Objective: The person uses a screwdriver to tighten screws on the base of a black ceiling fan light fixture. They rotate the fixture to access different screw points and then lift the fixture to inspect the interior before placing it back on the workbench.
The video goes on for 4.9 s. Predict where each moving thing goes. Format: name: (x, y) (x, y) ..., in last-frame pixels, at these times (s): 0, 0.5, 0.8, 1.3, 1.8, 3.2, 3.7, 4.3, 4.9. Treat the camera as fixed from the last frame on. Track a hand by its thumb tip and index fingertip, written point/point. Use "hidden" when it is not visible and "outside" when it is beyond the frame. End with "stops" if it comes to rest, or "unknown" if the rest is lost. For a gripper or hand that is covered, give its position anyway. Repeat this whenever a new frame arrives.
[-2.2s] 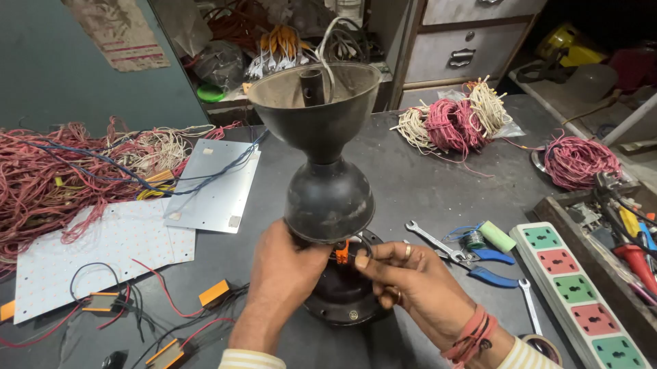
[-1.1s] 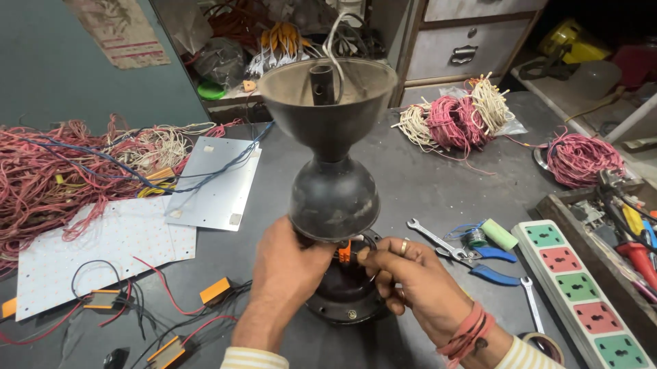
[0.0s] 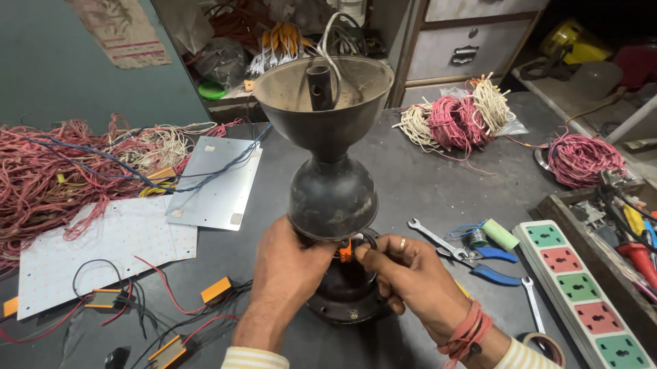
black ceiling fan assembly: (333, 195) (335, 193) (336, 193) (335, 194) (336, 191) (338, 191) (331, 191) (330, 192) (322, 184)
right hand: (362, 253)/(371, 272) (362, 251)/(377, 271) (360, 251)/(374, 272) (357, 253)/(363, 271) (360, 247)/(362, 262) (362, 250)/(361, 262) (366, 249)/(362, 261) (364, 246)/(365, 260) (441, 281)/(455, 269)

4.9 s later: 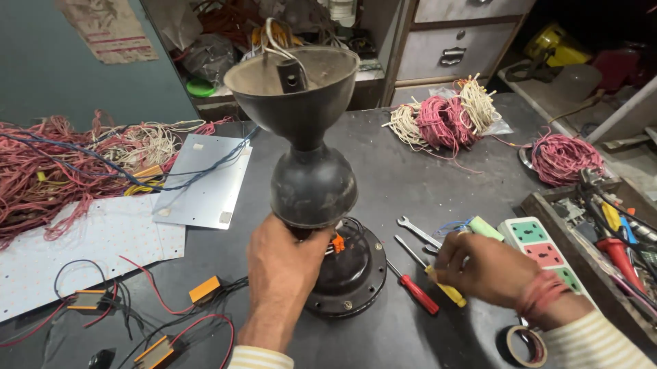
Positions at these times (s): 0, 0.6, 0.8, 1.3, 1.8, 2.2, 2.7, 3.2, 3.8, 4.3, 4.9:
black ceiling fan assembly: (313, 182) (291, 176) (290, 176) (280, 174) stops
red-handled screwdriver: (409, 284) (426, 248) (393, 250) (383, 255) (377, 256) (375, 256) (376, 256) (378, 255) (385, 264) (383, 261) (375, 257)
left hand: (333, 221)/(310, 216) (327, 204)/(300, 215) (324, 203)/(301, 212) (320, 199)/(293, 218) (320, 200)/(293, 219) (319, 198)/(294, 216) (321, 200)/(295, 217) (322, 198)/(298, 216) (320, 200)/(290, 217) (320, 199)/(289, 216) (321, 199)/(294, 218)
right hand: (430, 278)/(443, 266) (427, 251)/(424, 259) (405, 248)/(397, 261) (372, 264)/(376, 249) (365, 263)/(374, 252) (365, 266)/(369, 248) (361, 261)/(363, 249) (359, 258)/(355, 252) (361, 252)/(362, 247) (361, 257)/(359, 241) (355, 263)/(355, 242)

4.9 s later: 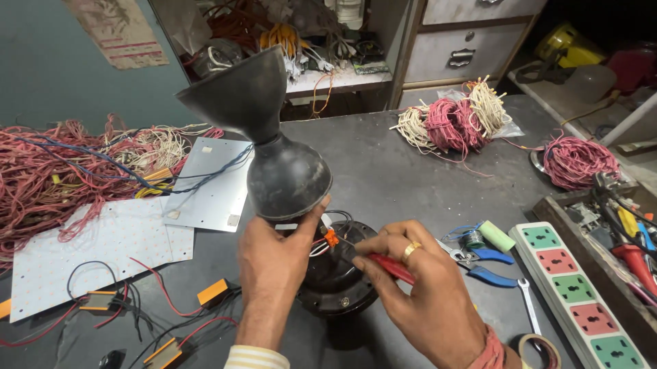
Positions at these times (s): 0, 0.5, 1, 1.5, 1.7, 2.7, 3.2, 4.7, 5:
black ceiling fan assembly: (288, 177) (289, 178) (289, 177) (290, 176) (290, 177) (329, 193) (333, 198) (342, 215) (332, 207)
red-handled screwdriver: (382, 261) (380, 259) (381, 258) (385, 261) (408, 250) (401, 252) (408, 272) (405, 277) (406, 268)
left hand: (327, 203)/(301, 221) (327, 204)/(301, 221) (327, 204)/(302, 219) (327, 205)/(306, 216) (327, 203)/(303, 212) (337, 232)/(318, 226) (342, 234)/(323, 226) (366, 266)/(345, 257) (359, 257)/(328, 267)
right hand: (361, 268)/(361, 247) (362, 265)/(363, 239) (365, 269)/(364, 241) (370, 272)/(365, 255) (392, 254)/(387, 238) (372, 243)/(367, 254) (383, 241)/(381, 264) (386, 253)/(385, 272) (389, 247)/(384, 258)

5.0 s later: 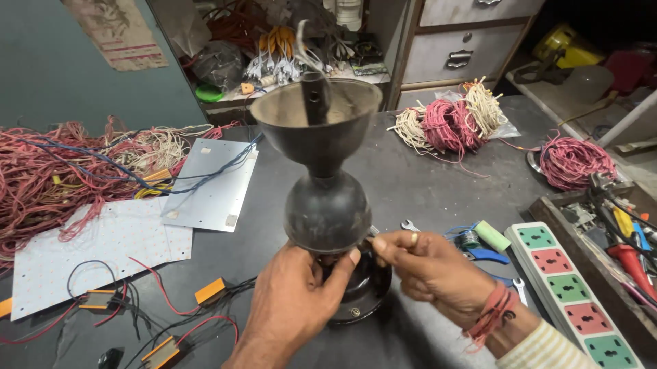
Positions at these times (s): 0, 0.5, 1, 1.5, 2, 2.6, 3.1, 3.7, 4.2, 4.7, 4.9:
red-handled screwdriver: (402, 268) (403, 253) (393, 235) (400, 258) (401, 260) (374, 234) (364, 235) (363, 236) (368, 233) stops
left hand: (355, 257)/(324, 267) (359, 252)/(326, 256) (355, 258)/(330, 257) (352, 258)/(326, 252) (347, 253)/(337, 230) (327, 244)/(317, 241) (322, 242)/(314, 230) (323, 240)/(316, 234) (325, 242)/(318, 236) stops
right hand: (386, 247)/(381, 258) (374, 257)/(367, 241) (373, 261)/(366, 249) (365, 262)/(362, 251) (365, 259)/(362, 247) (364, 262)/(356, 248) (352, 264)/(351, 251) stops

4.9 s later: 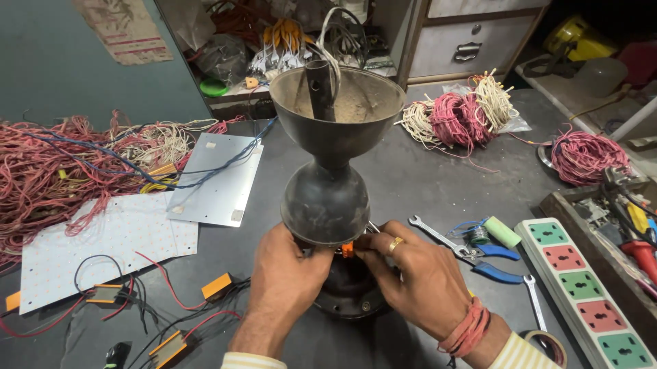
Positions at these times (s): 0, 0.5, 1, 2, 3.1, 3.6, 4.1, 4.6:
black ceiling fan assembly: (325, 199) (325, 198) (325, 199) (326, 199) (326, 202) (334, 206) (332, 211) (325, 204)
red-handled screwdriver: (377, 231) (401, 258) (377, 229) (400, 253) (412, 237) (386, 212) (415, 235) (413, 244)
left hand: (335, 236)/(325, 234) (333, 238)/(322, 232) (333, 238)/(323, 229) (334, 237)/(325, 230) (338, 240)/(324, 229) (351, 245)/(359, 265) (383, 243)/(365, 249) (361, 234)/(341, 238)
right hand: (364, 259)/(359, 246) (366, 259)/(363, 246) (371, 258)/(364, 247) (374, 253)/(366, 233) (390, 238)/(381, 232) (396, 236)/(386, 234) (392, 236)/(380, 227) (382, 246)/(371, 235)

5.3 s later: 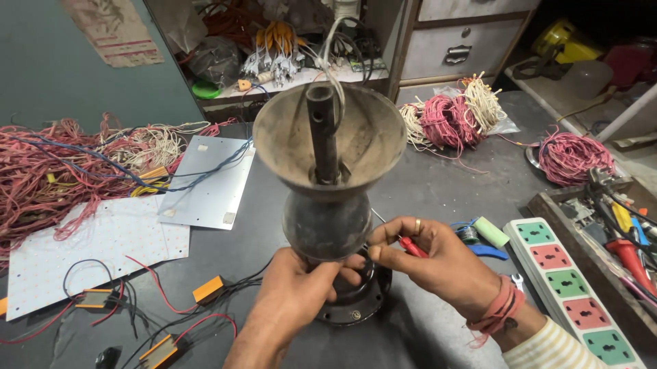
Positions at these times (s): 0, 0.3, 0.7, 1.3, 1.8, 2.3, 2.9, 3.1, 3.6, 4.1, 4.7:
black ceiling fan assembly: (327, 213) (322, 202) (318, 200) (322, 194) (320, 189) (320, 186) (312, 185) (310, 187) (310, 186) (314, 188) (323, 190)
red-handled screwdriver: (409, 244) (418, 240) (400, 248) (398, 246) (399, 245) (396, 248) (389, 256) (387, 256) (388, 256) (385, 256) (391, 249)
left hand: (348, 257)/(356, 264) (336, 237)/(359, 257) (326, 232)/(355, 241) (322, 223)/(319, 222) (334, 223)/(320, 209) (326, 222)/(318, 224) (318, 223)/(307, 227) (316, 225)/(303, 231) (318, 224)/(305, 233) (321, 226)/(307, 234) (325, 230)/(318, 224)
right hand: (376, 254)/(371, 248) (389, 247)/(382, 238) (378, 251)/(371, 256) (373, 250)/(368, 246) (372, 249)/(369, 243) (362, 251)/(361, 243) (355, 256)/(355, 246) (354, 258)/(355, 248) (355, 257)/(355, 247) (352, 258)/(354, 249) (363, 253)/(353, 232)

